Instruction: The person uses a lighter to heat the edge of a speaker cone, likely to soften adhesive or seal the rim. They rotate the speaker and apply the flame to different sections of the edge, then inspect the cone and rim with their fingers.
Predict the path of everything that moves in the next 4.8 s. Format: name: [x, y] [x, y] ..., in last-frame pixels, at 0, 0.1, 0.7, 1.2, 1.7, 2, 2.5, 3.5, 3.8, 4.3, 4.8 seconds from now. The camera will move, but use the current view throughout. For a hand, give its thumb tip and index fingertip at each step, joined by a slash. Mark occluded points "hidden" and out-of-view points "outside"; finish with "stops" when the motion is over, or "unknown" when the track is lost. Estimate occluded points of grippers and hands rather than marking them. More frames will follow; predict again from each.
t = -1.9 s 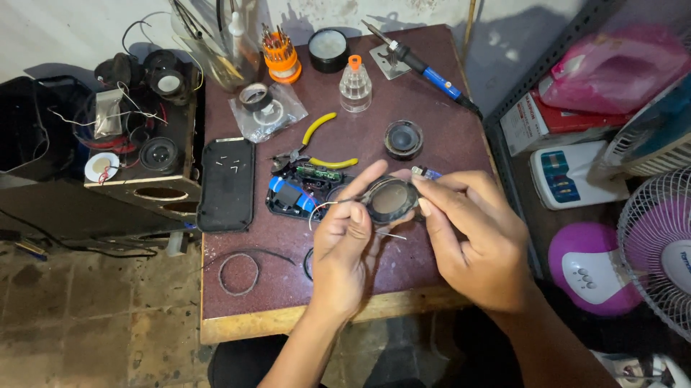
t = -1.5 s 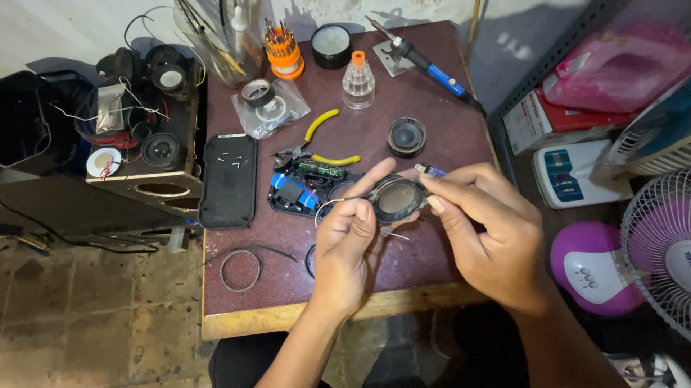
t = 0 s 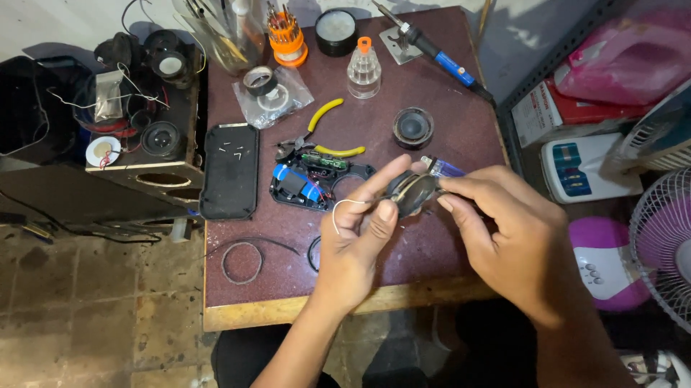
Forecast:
slim utility knife: [443, 192] [445, 193] [444, 203] [444, 210] [444, 197] [465, 195] [465, 194] [467, 198] [472, 199] [468, 197] [490, 195]
left hand: [394, 206]/[407, 161] [404, 208]/[414, 164] [394, 203]/[413, 167] [388, 205]/[413, 195] [390, 201]/[408, 165] [384, 199]/[403, 160] [384, 200]/[404, 163] [389, 206]/[410, 166] [388, 206]/[409, 164] [390, 209]/[411, 164] [386, 206]/[400, 158]
right hand: [447, 197]/[444, 183] [447, 198]/[446, 187] [446, 208]/[440, 203] [448, 214]/[443, 207] [442, 203]/[443, 197] [444, 193]/[446, 185] [445, 189]/[446, 182] [449, 190]/[450, 185] [451, 189]/[451, 185] [451, 188]/[449, 184] [459, 176]/[461, 165]

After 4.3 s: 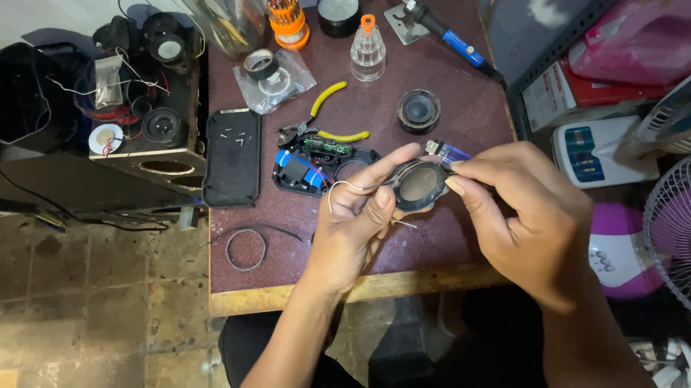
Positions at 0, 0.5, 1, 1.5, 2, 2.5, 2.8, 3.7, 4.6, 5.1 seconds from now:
small round speaker driver with silver cone and white wires: [418, 183] [412, 176] [412, 174] [407, 172] [413, 174] [416, 177] [418, 179] [423, 188] [407, 182] [414, 183]
slim utility knife: [475, 182] [498, 179] [491, 195] [500, 200] [499, 199] [495, 203] [499, 197] [504, 199] [508, 165] [463, 167]
left hand: [392, 195]/[415, 149] [389, 191]/[404, 142] [390, 191]/[403, 142] [382, 188]/[398, 139] [391, 191]/[406, 142] [394, 193]/[411, 144] [398, 195]/[413, 146] [400, 199]/[424, 153] [378, 183]/[407, 144] [385, 190]/[411, 146]
right hand: [457, 172]/[455, 168] [466, 160]/[468, 148] [440, 172]/[446, 157] [451, 173]/[439, 165] [440, 165]/[447, 165] [446, 167]/[450, 174] [441, 164]/[452, 168] [441, 172]/[457, 176] [494, 151]/[461, 147] [470, 172]/[459, 148]

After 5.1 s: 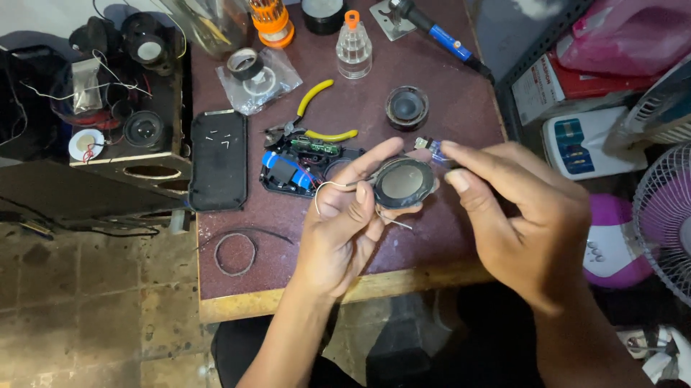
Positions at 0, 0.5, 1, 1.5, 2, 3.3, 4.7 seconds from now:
small round speaker driver with silver cone and white wires: [403, 182] [407, 183] [414, 187] [412, 191] [411, 194] [414, 194] [418, 196]
slim utility knife: [451, 165] [436, 166] [437, 167] [434, 170] [431, 173] [440, 173] [440, 176]
left hand: [373, 190]/[398, 144] [377, 192]/[402, 145] [388, 199]/[409, 151] [389, 204]/[412, 151] [385, 205]/[412, 158] [388, 201]/[412, 155] [396, 211]/[415, 164]
right hand: [458, 170]/[447, 145] [451, 171]/[442, 159] [452, 169]/[439, 159] [450, 170]/[438, 161] [447, 172]/[436, 162] [455, 174]/[444, 162] [454, 171]/[442, 164]

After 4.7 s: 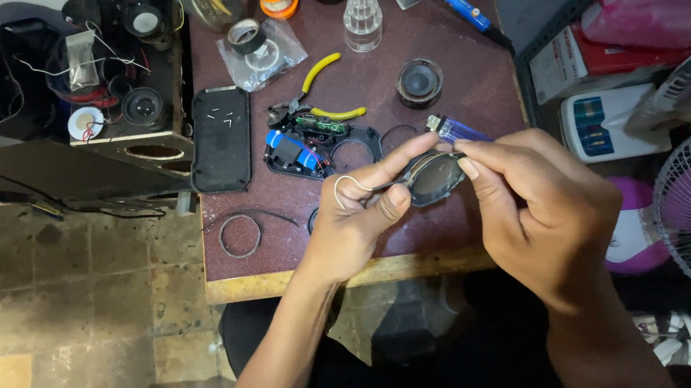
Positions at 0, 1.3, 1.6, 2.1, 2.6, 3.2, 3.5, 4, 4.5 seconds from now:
small round speaker driver with silver cone and white wires: [433, 177] [432, 178] [431, 174] [426, 171] [424, 167] [419, 167] [427, 176] [439, 163] [422, 175]
slim utility knife: [458, 155] [461, 158] [487, 145] [493, 168] [507, 171] [498, 178] [491, 184] [491, 179] hidden
left hand: [410, 193]/[430, 142] [402, 177]/[435, 136] [397, 174]/[429, 127] [404, 179]/[427, 126] [397, 175]/[422, 121] [383, 166]/[420, 123] [380, 181]/[372, 210] [410, 181]/[390, 177] [389, 170]/[391, 168]
right hand: [474, 150]/[460, 142] [472, 155]/[460, 147] [496, 147]/[479, 137] [459, 148]/[460, 141] [457, 147]/[463, 143] [411, 217]/[441, 125] [407, 204]/[442, 134] [421, 184]/[458, 132] [408, 191]/[438, 149]

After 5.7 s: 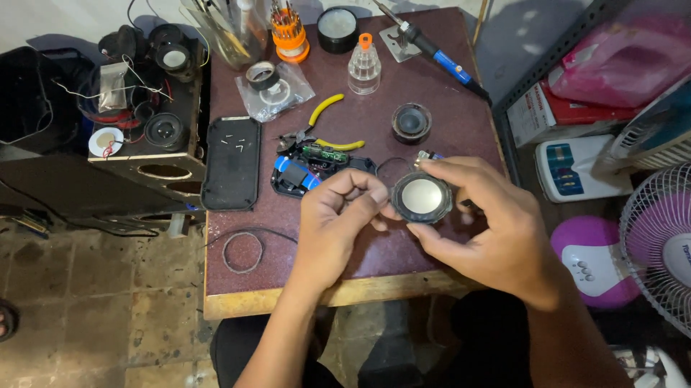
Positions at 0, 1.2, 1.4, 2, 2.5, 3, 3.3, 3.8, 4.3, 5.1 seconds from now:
small round speaker driver with silver cone and white wires: [421, 197] [423, 213] [426, 205] [445, 189] [438, 193] [417, 197] [417, 196] [416, 199] [420, 199] [418, 205]
slim utility knife: [470, 207] [466, 216] [476, 209] [504, 201] [498, 204] hidden hidden hidden hidden hidden
left hand: [383, 191]/[387, 199] [365, 188]/[365, 201] [370, 198]/[370, 204] [396, 235]/[388, 242] [360, 180]/[360, 186] [435, 221]/[418, 213] [425, 218]/[423, 219] [418, 216]/[416, 221] [414, 213]/[417, 220] [402, 209]/[403, 220]
right hand: [418, 220]/[424, 167] [424, 237]/[417, 183] [420, 230]/[425, 174] [424, 216]/[458, 155] [413, 220]/[449, 162] [429, 208]/[425, 169] [416, 208]/[424, 170] [412, 208]/[416, 173] [407, 215]/[419, 174] [412, 219]/[417, 174]

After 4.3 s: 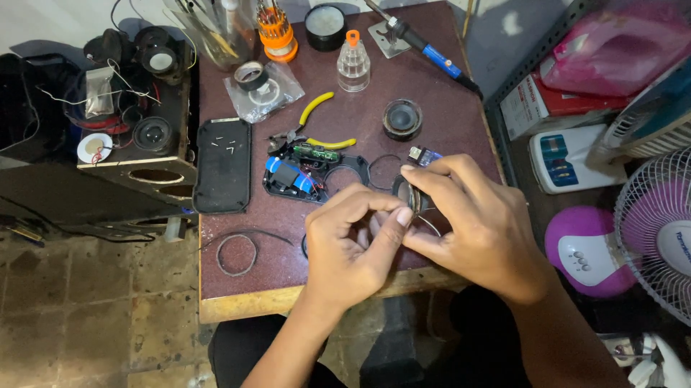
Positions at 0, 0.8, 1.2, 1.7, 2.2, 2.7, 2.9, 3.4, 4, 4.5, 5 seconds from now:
small round speaker driver with silver cone and white wires: [410, 196] [408, 202] [409, 202] [409, 200] [409, 198] [412, 195] [414, 191] [415, 188] [403, 198] [397, 182] [402, 186]
left hand: [404, 210]/[407, 217] [393, 207]/[394, 218] [388, 206]/[390, 217] [386, 205]/[390, 216] [386, 205]/[390, 216] [390, 205]/[389, 215] [403, 209]/[403, 212] [394, 207]/[395, 214] [360, 180]/[406, 161] [366, 182]/[392, 150] [377, 188]/[398, 154]
right hand: [398, 212]/[409, 170] [404, 216]/[407, 170] [402, 215]/[412, 169] [406, 211]/[412, 168] [405, 209]/[411, 168] [404, 209]/[413, 167] [409, 203]/[416, 168] [407, 206]/[418, 162] [404, 233]/[413, 171] [415, 191]/[424, 159] [424, 172]/[432, 167]

